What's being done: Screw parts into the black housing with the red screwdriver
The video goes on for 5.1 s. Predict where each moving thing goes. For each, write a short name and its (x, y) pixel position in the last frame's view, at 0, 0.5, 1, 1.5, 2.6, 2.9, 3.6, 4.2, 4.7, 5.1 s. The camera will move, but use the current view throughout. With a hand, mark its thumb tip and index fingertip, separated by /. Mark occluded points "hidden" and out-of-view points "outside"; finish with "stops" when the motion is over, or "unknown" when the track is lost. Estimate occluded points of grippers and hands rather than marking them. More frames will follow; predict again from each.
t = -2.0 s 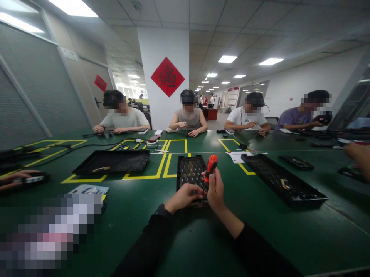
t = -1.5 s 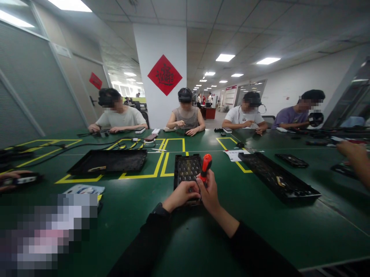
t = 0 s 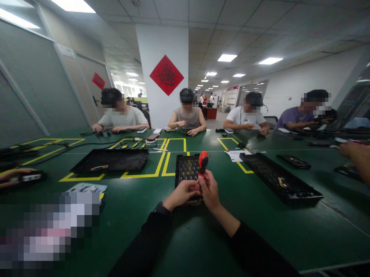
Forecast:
left hand: (202, 194)/(202, 193) (202, 195)/(201, 191) (202, 194)/(203, 192) (203, 193)/(199, 191) (177, 169)/(175, 167) (177, 173)/(177, 168) (166, 167)/(172, 172) (180, 172)/(174, 179) stops
right hand: (201, 178)/(201, 170) (201, 179)/(200, 173) (202, 179)/(200, 174) (200, 164)/(203, 155) (198, 165)/(200, 166) (197, 166)/(198, 164) (195, 164)/(198, 160) (201, 164)/(201, 164) (197, 167)/(201, 163) (194, 165)/(200, 163)

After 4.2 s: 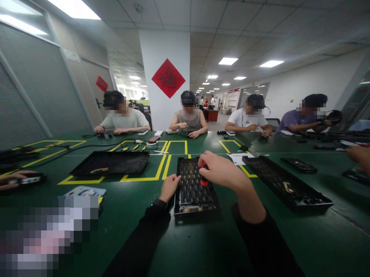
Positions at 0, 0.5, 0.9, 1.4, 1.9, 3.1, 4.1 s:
red screwdriver: (204, 179) (207, 179) (206, 179) (206, 180) (206, 180) (209, 179) (175, 168)
left hand: (180, 176)/(175, 183) (180, 176)/(175, 183) (180, 176)/(175, 183) (180, 176)/(175, 183) (179, 175)/(175, 183) (203, 206)/(201, 204) (178, 172)/(186, 172)
right hand: (202, 168)/(203, 168) (199, 171)/(203, 167) (196, 170)/(202, 167) (199, 167)/(203, 167) (198, 166)/(202, 166) (202, 171)/(202, 165) (186, 175)/(185, 173)

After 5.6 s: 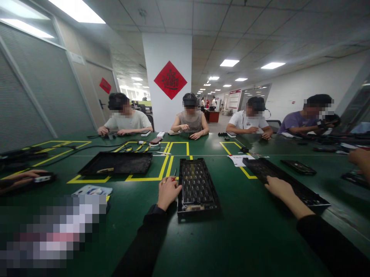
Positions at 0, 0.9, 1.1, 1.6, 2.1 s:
black keyboard housing: (196, 185) (191, 184) (191, 184) (189, 181) (236, 166)
black keyboard housing: (280, 181) (229, 183) stops
left hand: (181, 185)/(178, 191) (173, 182)/(175, 189) (173, 183)/(174, 189) (173, 180)/(174, 185) (208, 187)/(207, 178)
right hand: (267, 185)/(268, 183) (213, 185)/(215, 188) (207, 181)/(209, 183) (208, 179)/(208, 181) (252, 163)/(252, 167)

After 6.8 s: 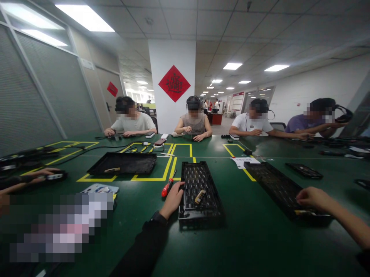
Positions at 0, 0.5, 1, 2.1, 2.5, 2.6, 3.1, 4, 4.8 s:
small tan circuit board: (200, 196) (200, 196) (200, 196) (200, 196) (200, 196) (200, 196) (200, 196) (206, 178) (194, 190)
small tan circuit board: (304, 212) (302, 211) (303, 212) (285, 198) (279, 194) stops
left hand: (181, 190)/(185, 183) (181, 190)/(185, 183) (180, 190)/(185, 183) (181, 190)/(185, 183) (181, 190)/(185, 183) (181, 190)/(185, 183) (181, 189)/(185, 183) (189, 184)/(191, 186) (181, 183)/(184, 174)
right hand: (299, 201)/(297, 201) (305, 203)/(306, 203) (308, 208)/(301, 206) unknown

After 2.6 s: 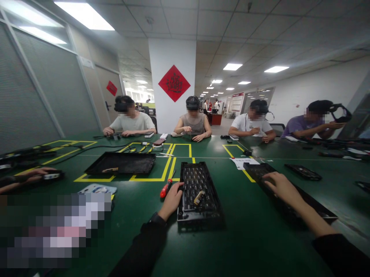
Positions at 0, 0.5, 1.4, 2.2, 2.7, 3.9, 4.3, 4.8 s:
small tan circuit board: (199, 198) (199, 197) (206, 178) (193, 191) (190, 208) stops
left hand: (180, 191)/(185, 183) (180, 190)/(185, 183) (189, 184)/(190, 186) (181, 184)/(184, 174) stops
right hand: (265, 183)/(262, 180) (201, 199)/(198, 196) (207, 179)/(207, 179) (195, 192)/(195, 190) (193, 208)/(193, 207) stops

